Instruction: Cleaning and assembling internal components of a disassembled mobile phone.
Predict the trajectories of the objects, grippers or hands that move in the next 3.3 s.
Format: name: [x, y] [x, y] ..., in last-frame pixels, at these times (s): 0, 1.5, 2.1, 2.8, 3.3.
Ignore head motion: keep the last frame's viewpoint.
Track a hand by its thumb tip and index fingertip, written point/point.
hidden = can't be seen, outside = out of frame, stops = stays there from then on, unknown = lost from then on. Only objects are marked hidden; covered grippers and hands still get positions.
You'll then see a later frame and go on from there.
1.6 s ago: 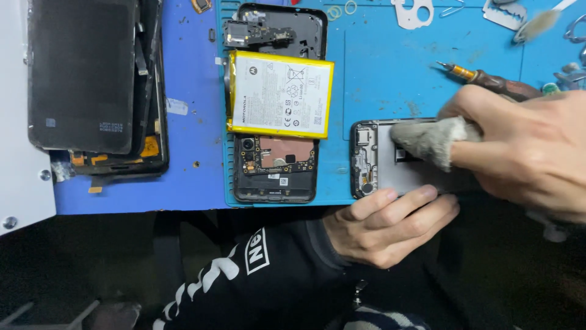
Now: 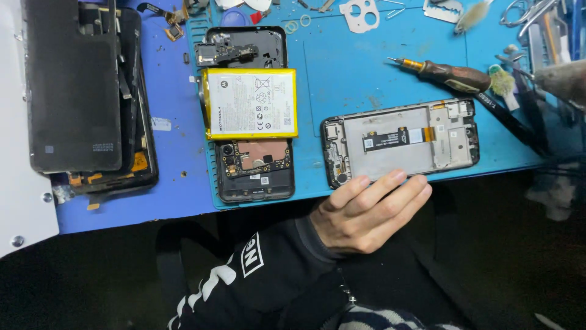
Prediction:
phone display frame with flex cable: [400, 143] [393, 149] [390, 146] [394, 135] [451, 130]
left hand: [403, 208]/[428, 187] [394, 207]/[413, 187] [398, 209]/[417, 189] [382, 206]/[410, 185] [384, 121]/[384, 119]
right hand: [556, 98]/[552, 83] [394, 132]/[368, 112] [398, 126]/[391, 114] [489, 138]/[477, 123] [462, 129]/[474, 112]

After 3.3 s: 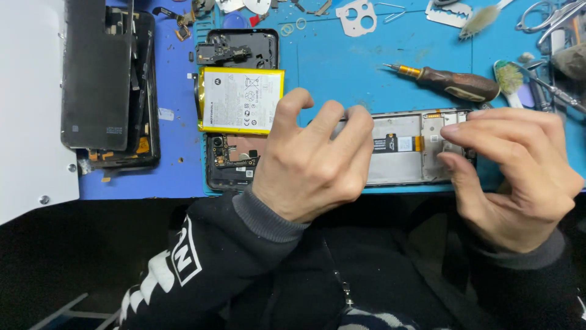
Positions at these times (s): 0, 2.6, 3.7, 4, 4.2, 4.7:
phone display frame with flex cable: [403, 148] [368, 158] [348, 159] [355, 160] stops
left hand: [346, 134]/[346, 131] [315, 264]/[322, 244] [363, 218]/[381, 192] [368, 211]/[378, 177] [367, 210]/[376, 176] [365, 208]/[379, 175]
right hand: [446, 148]/[453, 130] [521, 102]/[513, 69] [425, 154]/[395, 135] [441, 156]/[410, 135] [443, 153]/[412, 134] [475, 158]/[462, 146]

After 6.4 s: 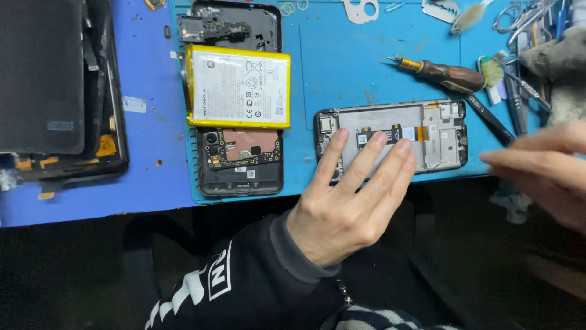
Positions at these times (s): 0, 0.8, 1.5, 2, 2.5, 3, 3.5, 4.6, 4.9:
phone display frame with flex cable: [391, 140] [377, 142] [375, 141] [377, 139] [390, 138] [391, 138] [390, 136] [394, 138] [394, 139]
left hand: [392, 186]/[409, 156] [390, 193]/[399, 156] [389, 191]/[397, 156] [386, 190]/[396, 157] [391, 195]/[400, 161] [391, 195]/[402, 162] [391, 195]/[406, 160] stops

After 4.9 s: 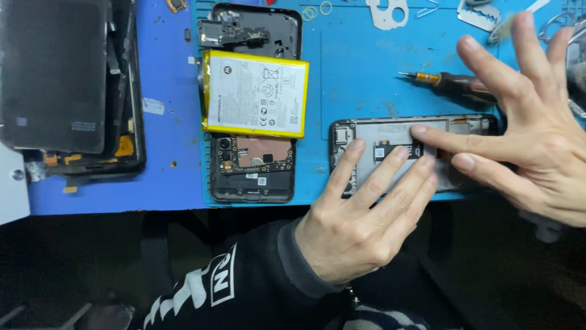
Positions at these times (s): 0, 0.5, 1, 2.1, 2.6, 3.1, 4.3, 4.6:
phone display frame with flex cable: [413, 155] [411, 157] [400, 154] [401, 161] [403, 157] [413, 158] stops
right hand: [453, 157]/[420, 136] [478, 150]/[442, 127] [454, 155]/[408, 136] [435, 147]/[416, 125] [478, 153]/[473, 131] [528, 238]/[542, 237] [458, 178]/[446, 138] [438, 192]/[443, 135]

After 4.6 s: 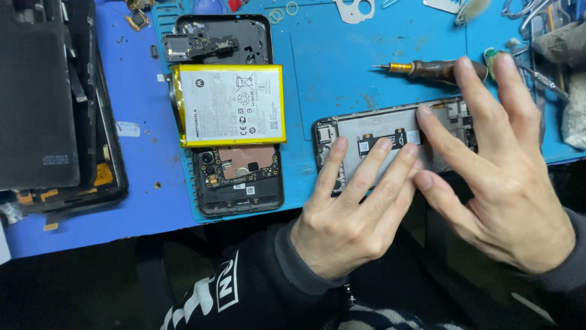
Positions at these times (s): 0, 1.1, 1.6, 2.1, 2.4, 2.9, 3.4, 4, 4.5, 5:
phone display frame with flex cable: [394, 143] [388, 144] [391, 148] [390, 143] [420, 153] [475, 137] [464, 127] [464, 129] [509, 169] [486, 214]
left hand: [399, 198]/[409, 170] [396, 197]/[409, 165] [398, 198]/[412, 165] [395, 194]/[410, 167] [405, 208]/[428, 166] [447, 177]/[446, 97] [440, 179]/[432, 108] [445, 178]/[438, 104] [462, 193]/[463, 110] [448, 205]/[425, 153]
right hand: [424, 176]/[420, 120] [442, 133]/[438, 104] [446, 124]/[442, 107] unknown

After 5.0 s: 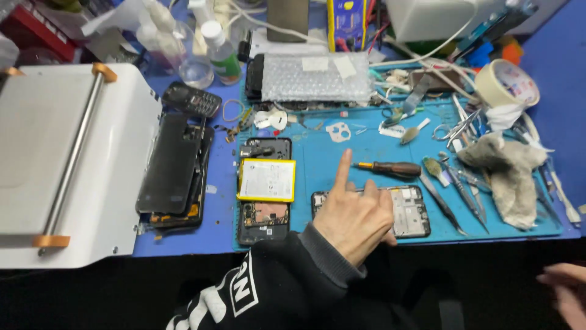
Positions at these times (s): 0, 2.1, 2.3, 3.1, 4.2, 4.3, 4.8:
phone display frame with flex cable: [375, 213] [366, 189] [366, 189] [376, 208] [359, 207] [356, 206] [354, 205]
metal scalpel: [472, 179] [472, 179] [472, 179] [472, 179] [443, 182] [434, 186] [436, 193]
left hand: [395, 238]/[370, 199] [386, 215]/[377, 185] [374, 233]/[366, 225] [379, 248]/[387, 232] [372, 238]/[380, 225] stops

